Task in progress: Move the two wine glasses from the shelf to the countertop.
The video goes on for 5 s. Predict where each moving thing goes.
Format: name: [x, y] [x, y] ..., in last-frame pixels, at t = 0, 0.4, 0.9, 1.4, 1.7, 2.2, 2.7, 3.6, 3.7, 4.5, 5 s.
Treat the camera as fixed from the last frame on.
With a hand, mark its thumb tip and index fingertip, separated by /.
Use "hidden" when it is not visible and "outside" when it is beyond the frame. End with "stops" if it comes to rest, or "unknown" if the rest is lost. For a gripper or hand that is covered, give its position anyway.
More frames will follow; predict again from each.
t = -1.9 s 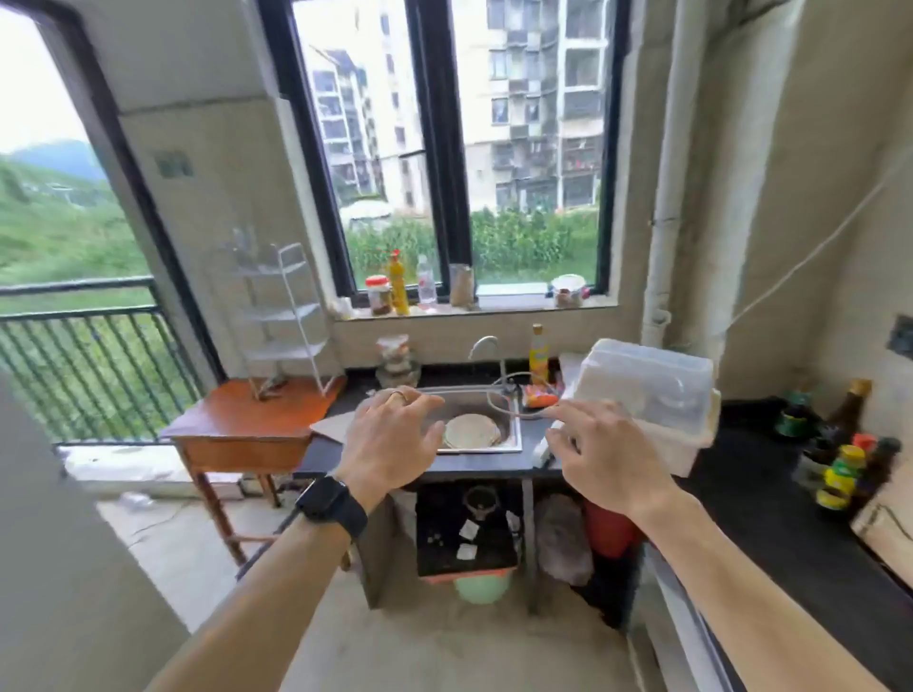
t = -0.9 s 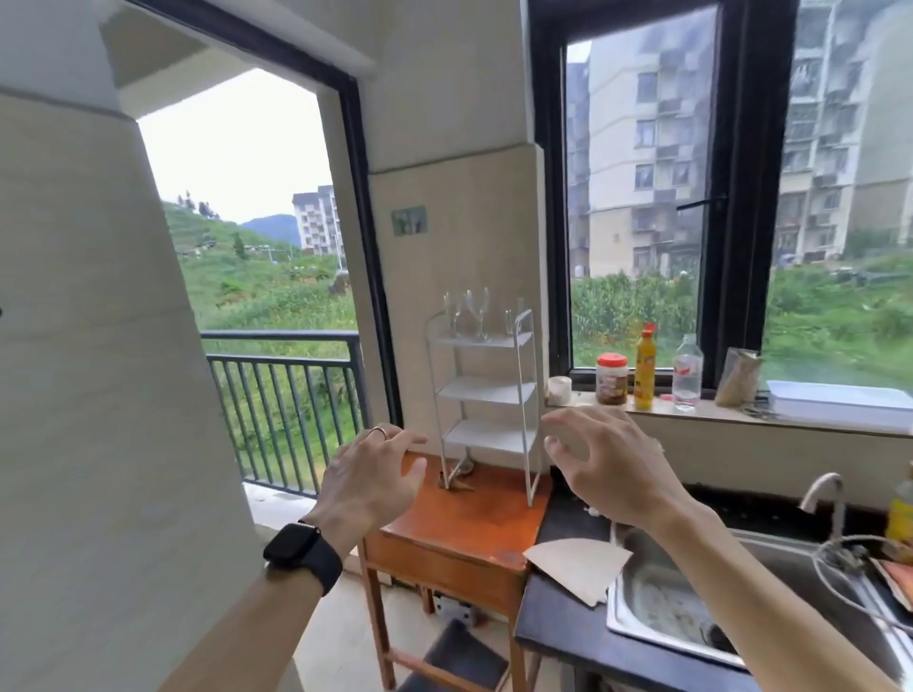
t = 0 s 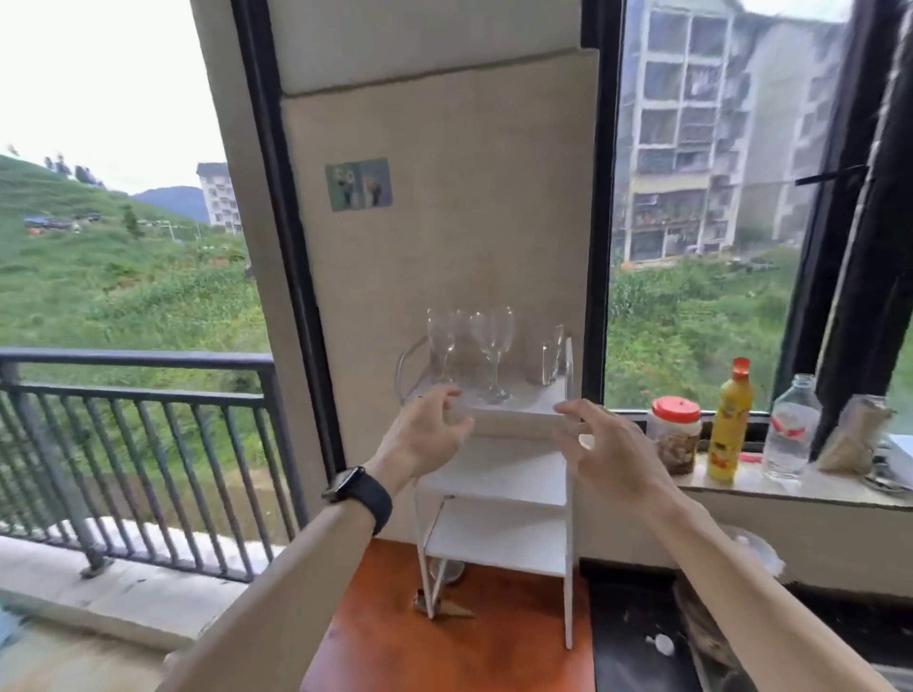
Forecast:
large clear wine glass: [492, 347] [492, 347] [485, 348] [458, 356] [479, 423] outside hidden hidden hidden hidden hidden
patterned glass mug: [542, 355] [542, 355] [549, 358] [535, 372] [573, 440] outside hidden hidden hidden hidden hidden
left hand: [473, 418]/[460, 389] [495, 378]/[481, 358] [502, 359]/[489, 351] [481, 362]/[465, 359] [500, 435]/[489, 420] outside unknown
right hand: [557, 431]/[553, 406] [525, 375]/[531, 339] [522, 352]/[522, 362] [537, 365]/[528, 393] [573, 453]/[559, 487] outside unknown

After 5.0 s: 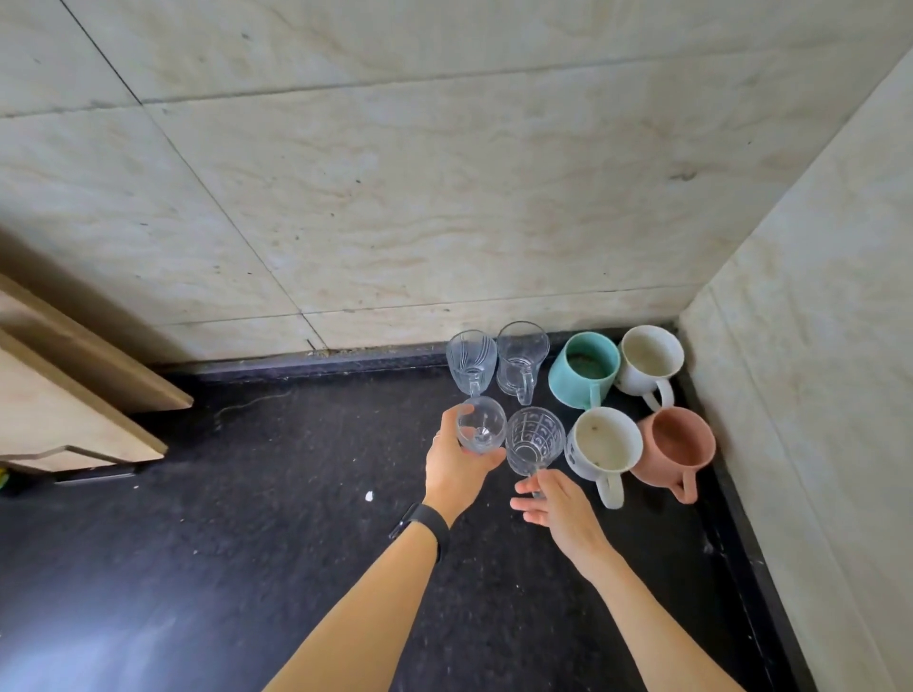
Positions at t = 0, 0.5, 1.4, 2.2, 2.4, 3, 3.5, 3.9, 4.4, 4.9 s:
patterned glass mug: [534, 442] [535, 426] stops
left hand: [506, 450]/[474, 408] [501, 445]/[476, 400] [407, 480]/[410, 450] unknown
right hand: [540, 474]/[522, 488] [543, 456]/[524, 467] [511, 496]/[510, 477] unknown

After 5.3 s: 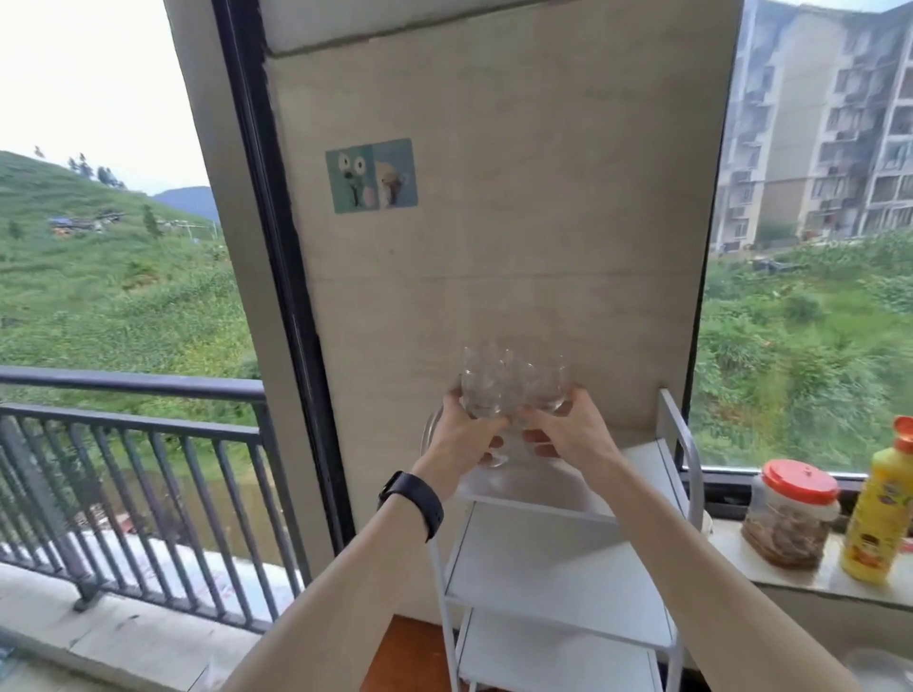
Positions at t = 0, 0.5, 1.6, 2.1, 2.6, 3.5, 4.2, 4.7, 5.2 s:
small clear wine glass: [486, 404] [483, 427] hidden hidden hidden hidden hidden hidden hidden
small clear wine glass: [544, 398] [602, 430] hidden hidden hidden hidden hidden hidden hidden
left hand: [518, 418]/[475, 387] [518, 457]/[494, 410] unknown
right hand: [515, 408]/[543, 397] [558, 436]/[585, 402] unknown

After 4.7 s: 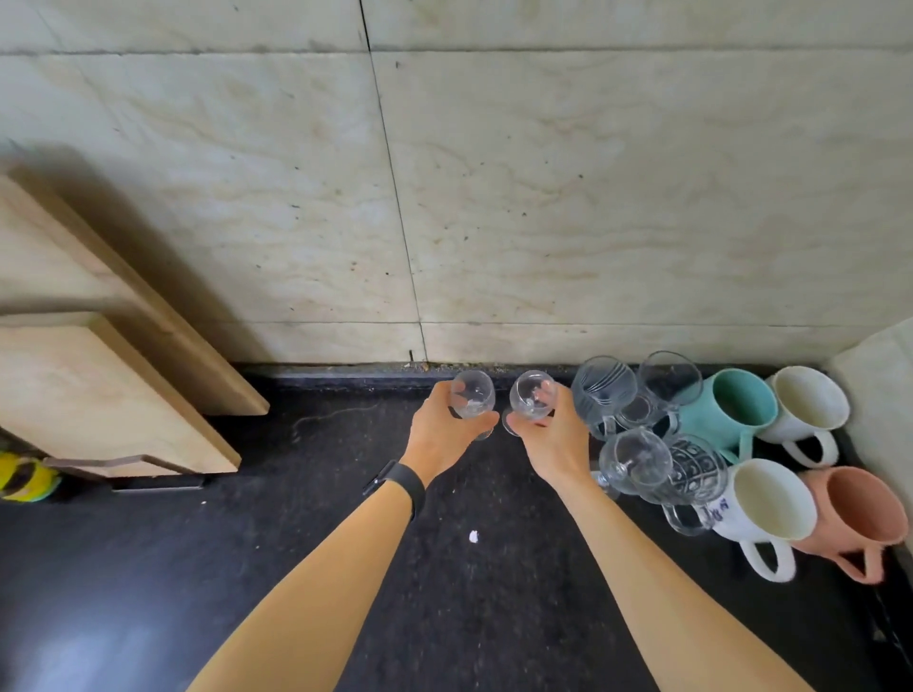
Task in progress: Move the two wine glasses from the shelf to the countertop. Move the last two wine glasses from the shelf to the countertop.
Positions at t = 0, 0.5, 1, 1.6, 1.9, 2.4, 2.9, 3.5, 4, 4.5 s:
small clear wine glass: [472, 399] [478, 375] stops
small clear wine glass: [531, 399] [524, 378] stops
left hand: [494, 414]/[465, 386] [498, 392]/[474, 364] [492, 404]/[463, 366] [325, 470]/[333, 437] unknown
right hand: [507, 415]/[536, 385] [503, 392]/[530, 363] [516, 414]/[556, 372] [533, 469]/[506, 435] unknown

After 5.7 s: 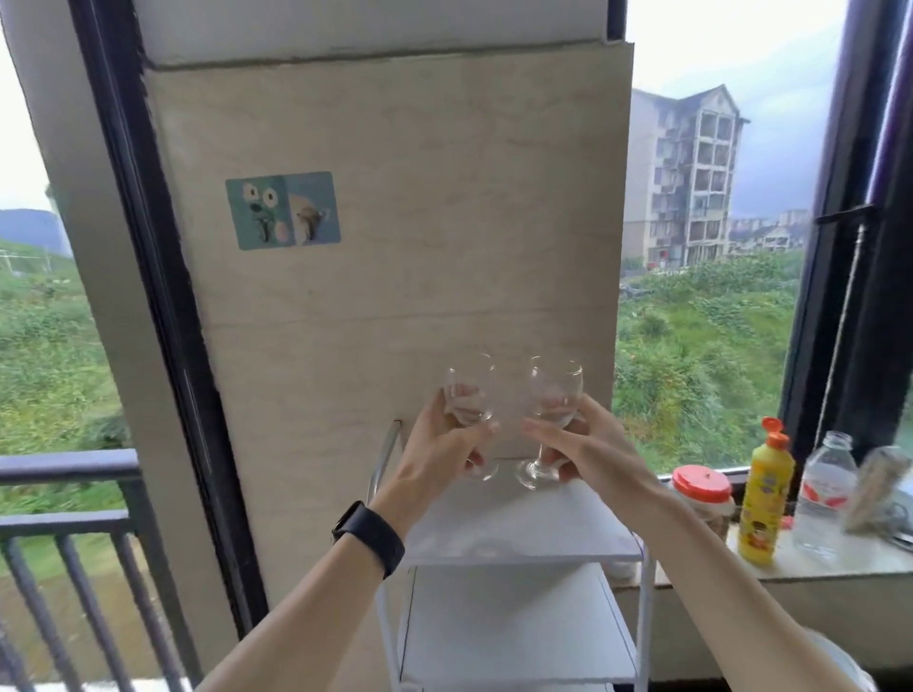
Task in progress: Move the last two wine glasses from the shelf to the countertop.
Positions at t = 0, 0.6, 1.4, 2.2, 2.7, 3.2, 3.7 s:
small clear wine glass: [472, 410] outside hidden hidden hidden hidden hidden
small clear wine glass: [551, 414] outside hidden hidden hidden hidden hidden
left hand: [497, 424]/[481, 397] outside unknown
right hand: [523, 428]/[535, 411] outside unknown

